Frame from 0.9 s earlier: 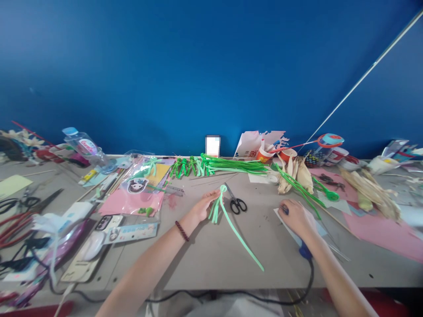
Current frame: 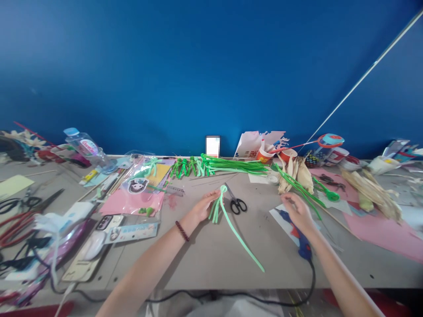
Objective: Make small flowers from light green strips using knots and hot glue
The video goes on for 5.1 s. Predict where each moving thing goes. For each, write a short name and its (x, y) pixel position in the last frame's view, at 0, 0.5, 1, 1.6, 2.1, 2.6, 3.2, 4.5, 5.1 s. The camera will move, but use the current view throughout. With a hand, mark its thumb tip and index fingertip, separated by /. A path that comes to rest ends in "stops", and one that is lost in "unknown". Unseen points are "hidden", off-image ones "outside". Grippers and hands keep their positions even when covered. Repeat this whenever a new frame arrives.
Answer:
blue hot glue gun: (302, 232) (302, 232) (302, 232) (301, 224) (313, 231) (308, 232) (282, 206) stops
small pale blue-white paper sheet: (291, 222) (291, 222) (291, 222) (291, 222) (291, 222) (291, 222) (259, 209) (265, 201) (265, 198)
right hand: (283, 199)/(281, 200) (304, 206)/(303, 208) (288, 213)/(292, 203) (286, 214)/(289, 210) (297, 225)/(298, 218) (290, 226)/(289, 219) (267, 202)/(270, 197) (265, 205)/(265, 196) (219, 199)/(221, 200)

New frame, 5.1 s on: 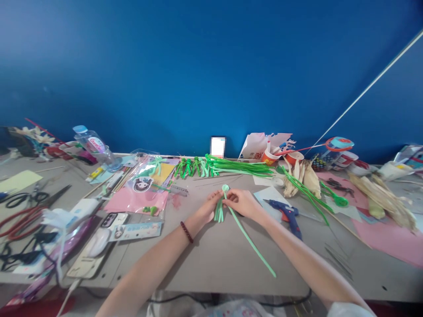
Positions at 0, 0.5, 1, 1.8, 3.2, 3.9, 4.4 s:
right hand: (225, 200)/(226, 201) (228, 195)/(226, 200) (227, 191)/(225, 192) (229, 189)/(226, 189) (227, 188)/(227, 191) (226, 188)/(228, 193) (227, 187)/(225, 189)

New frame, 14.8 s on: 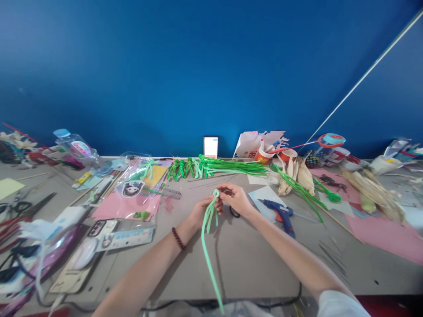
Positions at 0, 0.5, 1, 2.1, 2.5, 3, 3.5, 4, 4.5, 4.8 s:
left hand: (218, 198)/(218, 203) (218, 199)/(217, 203) (217, 197)/(218, 201) (216, 196)/(217, 201) (217, 196)/(217, 201) (216, 195)/(217, 198) (218, 196)/(218, 199) (220, 195)/(218, 200) (213, 190)/(212, 194) (215, 191)/(215, 195)
right hand: (219, 193)/(215, 190) (220, 194)/(216, 191) (219, 191)/(217, 190) (219, 192)/(218, 194) (219, 192)/(219, 193) (219, 192)/(219, 191) (221, 191)/(219, 192) (221, 191)/(219, 191) (214, 198)/(215, 202) (217, 193)/(217, 197)

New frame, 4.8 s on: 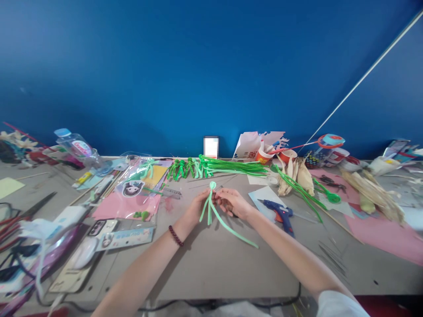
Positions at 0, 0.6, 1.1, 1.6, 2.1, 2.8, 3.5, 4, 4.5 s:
knotted light green strips: (211, 194) (214, 197) (217, 196) (218, 199) stops
left hand: (215, 191)/(215, 195) (217, 195)/(218, 198) (217, 194)/(218, 194) (221, 197)/(218, 200) (219, 201)/(218, 204) (221, 200)/(217, 204) (219, 202)/(217, 205) (220, 197)/(219, 201) (221, 198)/(220, 201)

